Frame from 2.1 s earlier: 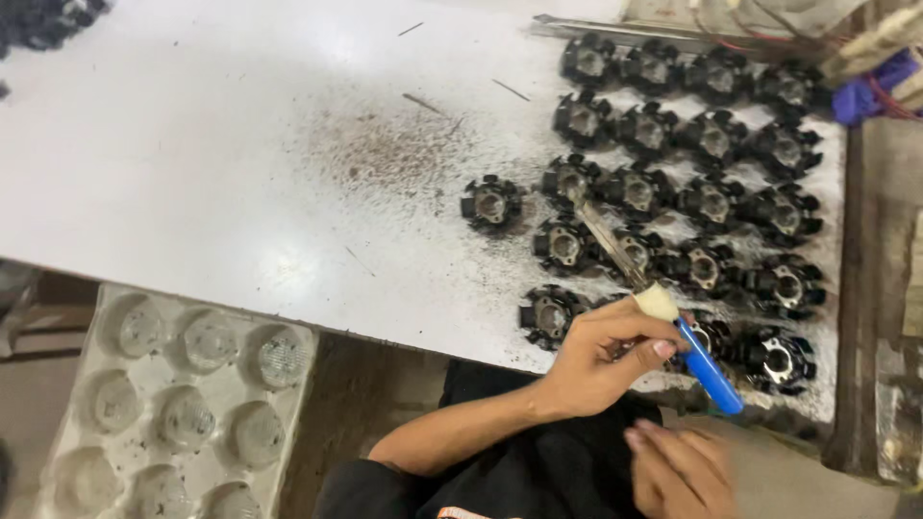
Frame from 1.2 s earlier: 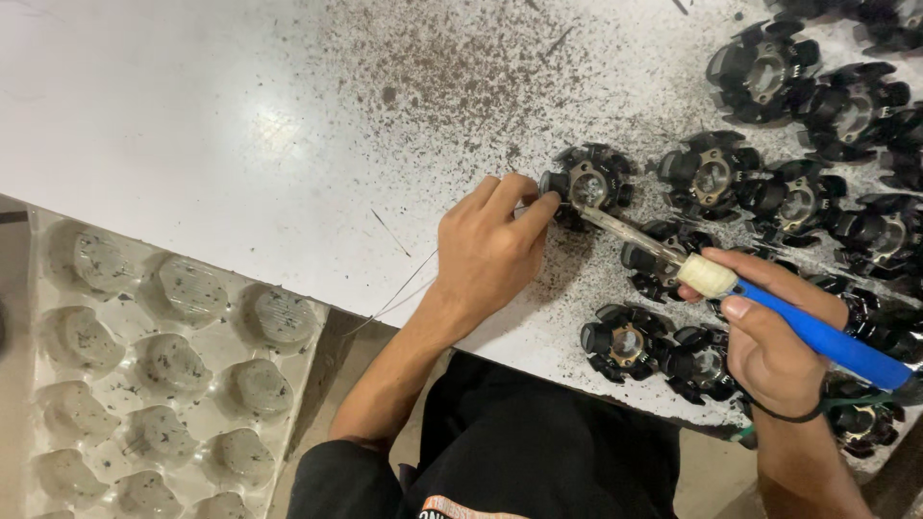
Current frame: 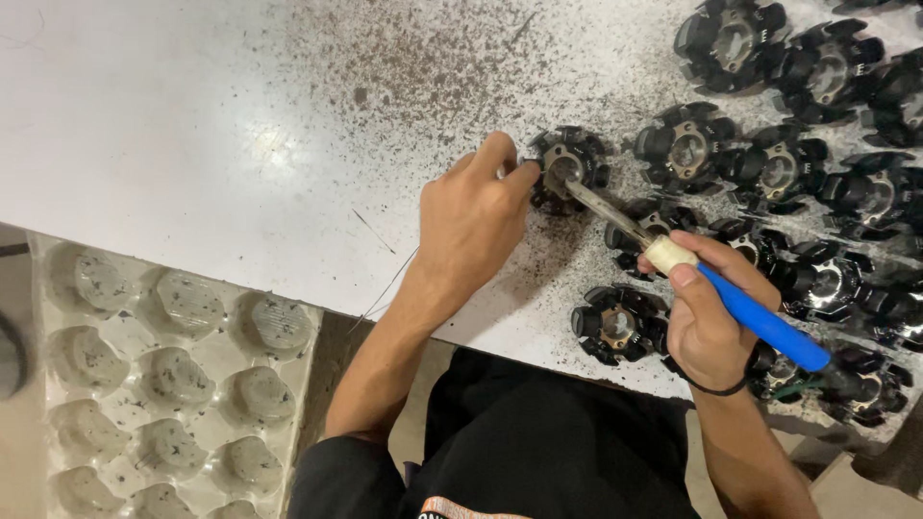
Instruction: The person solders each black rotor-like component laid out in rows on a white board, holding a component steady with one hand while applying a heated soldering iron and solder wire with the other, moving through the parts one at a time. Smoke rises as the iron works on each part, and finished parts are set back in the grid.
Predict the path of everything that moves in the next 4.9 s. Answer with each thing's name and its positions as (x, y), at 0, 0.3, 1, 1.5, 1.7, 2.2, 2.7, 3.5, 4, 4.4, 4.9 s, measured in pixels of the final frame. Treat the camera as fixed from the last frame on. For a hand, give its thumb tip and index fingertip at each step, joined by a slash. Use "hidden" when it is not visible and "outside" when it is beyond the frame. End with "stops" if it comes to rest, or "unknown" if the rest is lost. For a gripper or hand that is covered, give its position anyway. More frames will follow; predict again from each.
blue-handled soldering iron: (689, 270) (685, 266) (690, 261) (693, 259) (689, 262) (811, 383) (729, 446) (734, 433) (735, 435) (735, 437) (789, 371)
thin solder wire: (404, 268) (409, 252) (403, 270) (403, 278) (400, 278) hidden hidden hidden hidden hidden (534, 349)
left hand: (517, 185)/(530, 174) (524, 181)/(532, 174) (518, 187)/(530, 179) (529, 185)/(537, 174) (525, 188)/(537, 169) (538, 295)/(563, 278) (593, 365)/(610, 352) (592, 360)/(613, 344) (592, 362)/(610, 345) (595, 356)/(609, 344) (650, 298)/(693, 282)
right hand: (682, 270)/(678, 244) (679, 269)/(671, 242) (686, 262)/(673, 234) (688, 265)/(675, 234) (686, 267)/(672, 236) (817, 395)/(792, 359) (716, 442)/(706, 411) (724, 431)/(712, 406) (727, 433)/(715, 406) (723, 436)/(710, 408) (786, 368)/(774, 345)

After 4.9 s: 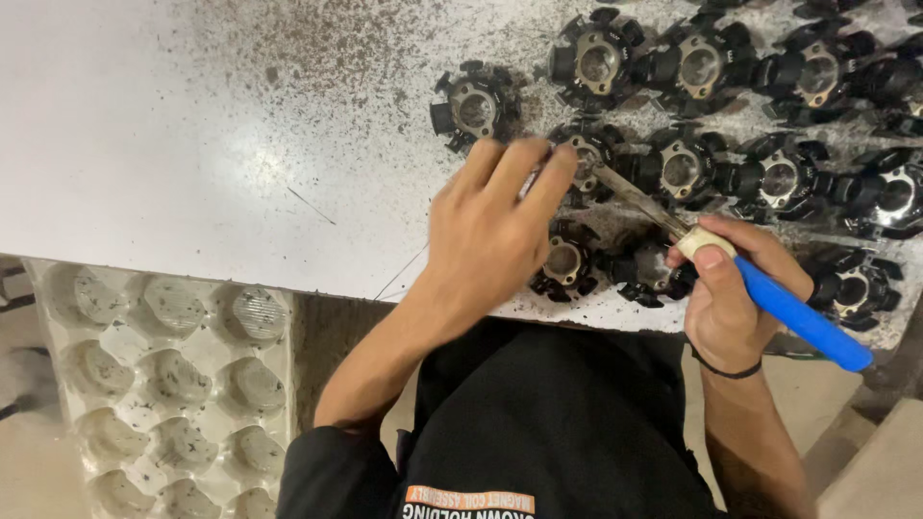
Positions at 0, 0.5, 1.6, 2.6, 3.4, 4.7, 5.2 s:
blue-handled soldering iron: (724, 257) (710, 248) (727, 224) (733, 220) (745, 131) (740, 121) (740, 119)
left hand: (529, 190)/(558, 158) (543, 184)/(550, 168) (535, 178)/(551, 162) (542, 175)/(552, 160) (537, 50)/(572, 25) (550, 62)/(572, 43) (555, 55)/(566, 45)
right hand: (717, 253)/(709, 234) (696, 238)/(689, 222) (716, 212)/(699, 203) (719, 213)/(704, 203) (730, 114)/(720, 101) (727, 102)/(717, 89) (725, 104)/(713, 94)

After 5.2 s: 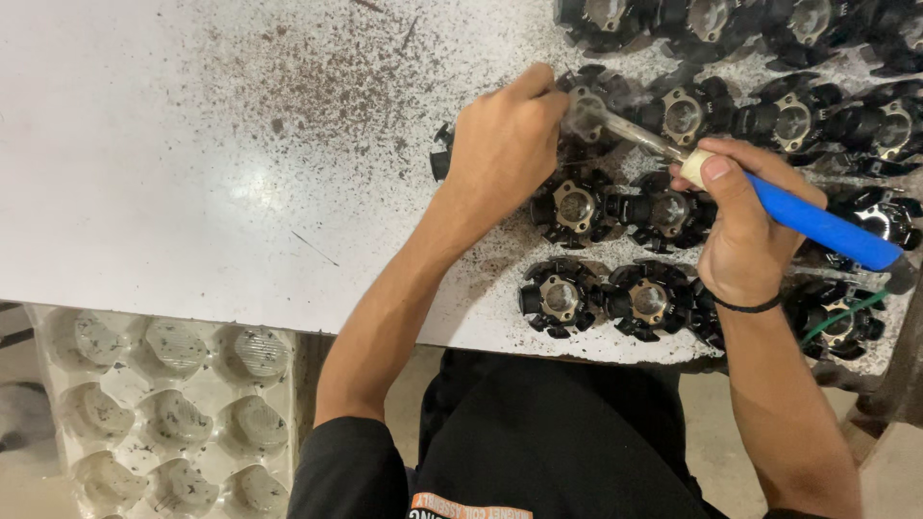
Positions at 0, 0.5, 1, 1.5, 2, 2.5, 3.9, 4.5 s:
blue-handled soldering iron: (725, 179) (769, 184) (766, 57) (752, 53) (755, 43) (762, 39) outside outside
thin solder wire: hidden (435, 303) (455, 228) (430, 237) (439, 227) (438, 241) hidden (415, 220)
left hand: (550, 115)/(560, 107) (545, 113)/(562, 93) outside outside outside outside unknown
right hand: (711, 166)/(699, 155) (768, 167)/(762, 145) (752, 35)/(736, 17) (730, 33)/(724, 18) (741, 17)/(723, 15) (747, 18)/(732, 7) outside outside

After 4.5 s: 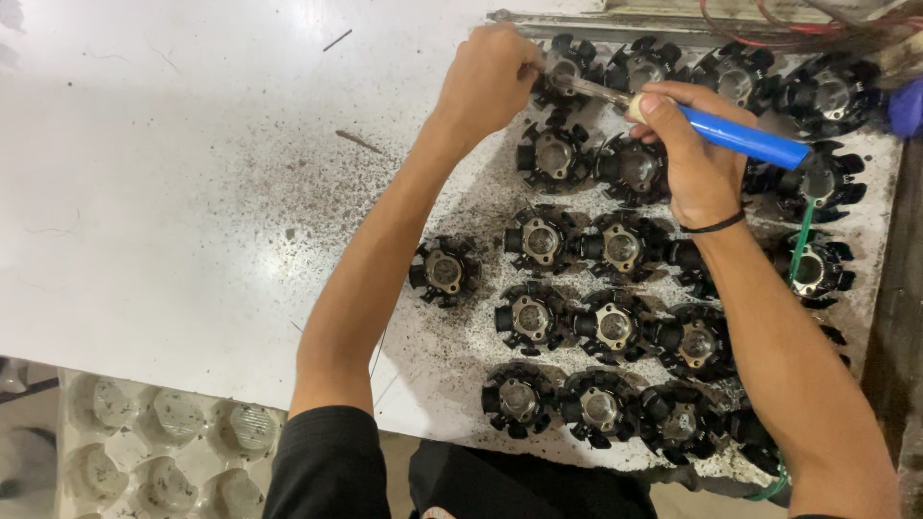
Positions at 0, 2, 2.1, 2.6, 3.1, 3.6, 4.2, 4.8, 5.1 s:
blue-handled soldering iron: (672, 115) (783, 135) (774, 133) (773, 136) (770, 137) (776, 136) (776, 141) (757, 242) (759, 239)
thin solder wire: (385, 332) hidden hidden (433, 333) (442, 325) (446, 327) (441, 334) (412, 390) (406, 420)
right hand: (652, 103)/(645, 90) (772, 117)/(763, 103) (762, 121)/(752, 107) (760, 120)/(746, 107) (756, 120)/(740, 110) (764, 118)/(750, 108) (767, 119)/(754, 102) (740, 230)/(736, 210) (743, 228)/(733, 209)

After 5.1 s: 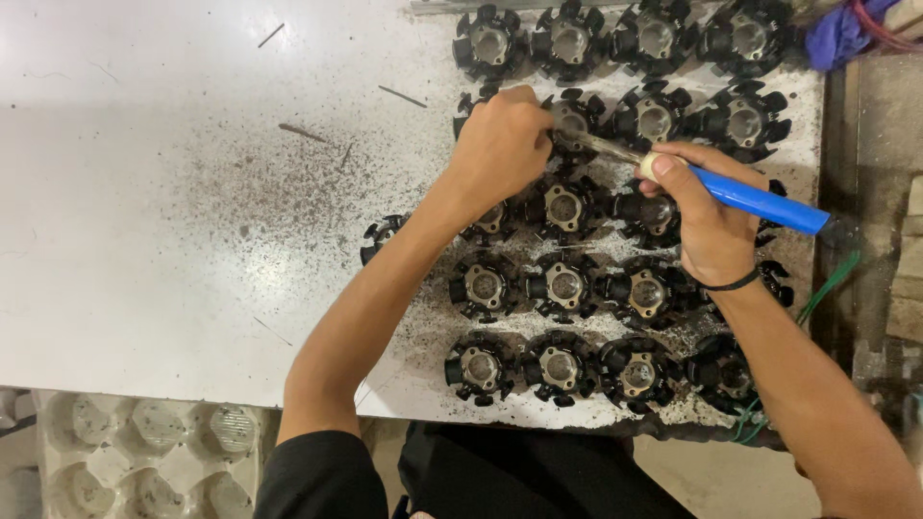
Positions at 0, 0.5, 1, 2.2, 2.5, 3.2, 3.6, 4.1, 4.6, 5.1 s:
blue-handled soldering iron: (682, 174) (684, 177) (684, 180) (689, 264) (687, 266) (688, 265) (686, 263) (747, 339) (683, 370) (686, 368)
thin solder wire: (366, 392) (372, 394) (374, 395) hidden hidden hidden hidden hidden hidden (385, 407)
left hand: (538, 132)/(545, 131) (538, 128)/(541, 131) (540, 127)/(545, 124) (534, 213)/(538, 214) (537, 213)/(542, 211) (535, 215)/(540, 213) (537, 216)/(542, 210) (516, 259)/(518, 250) (534, 307)/(539, 299) (536, 307)/(538, 304)
right hand: (664, 165)/(657, 150) (663, 168)/(659, 153) (663, 169)/(659, 152) (673, 256)/(665, 237) (672, 256)/(663, 237) (678, 252)/(671, 233) (676, 252)/(667, 235) (722, 323)/(710, 304) (669, 357)/(665, 337) (671, 355)/(665, 339)

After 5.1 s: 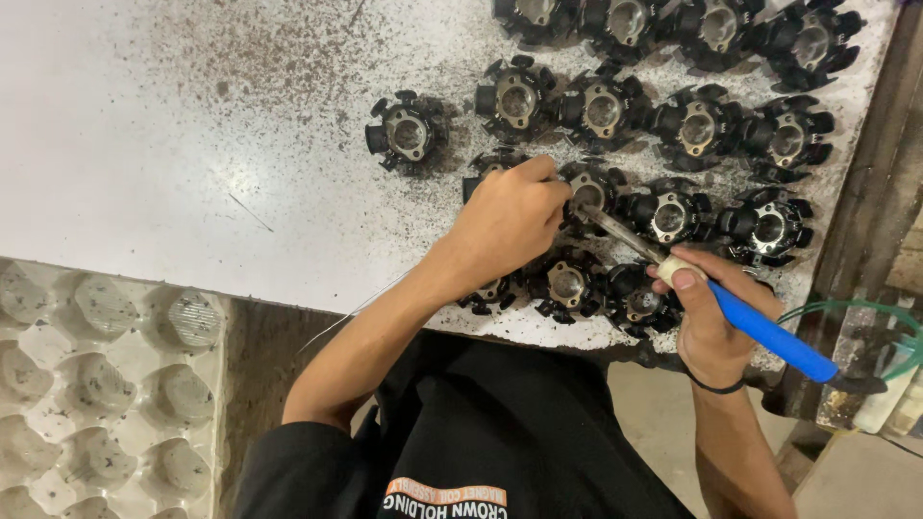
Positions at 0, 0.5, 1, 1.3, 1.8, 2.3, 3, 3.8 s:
blue-handled soldering iron: (697, 285) (709, 280) (761, 290) (692, 392) (659, 392) (668, 376) (672, 375) (743, 420)
thin solder wire: (378, 296) (388, 305) (399, 314) (406, 320) (403, 331) (401, 342) (406, 338) hidden
left hand: (555, 208)/(557, 206) (550, 208)/(560, 199) (552, 211)/(555, 203) (532, 318)/(545, 291) (525, 313)/(539, 293) (527, 315)/(541, 292) (519, 311)/(537, 291) (601, 316)/(630, 297)
right hand: (686, 270)/(679, 258) (698, 269)/(689, 255) (755, 290)/(740, 269) (687, 391)/(674, 362) (641, 381)/(643, 357) (657, 368)/(648, 349) (665, 370)/(656, 352) (746, 411)/(731, 392)

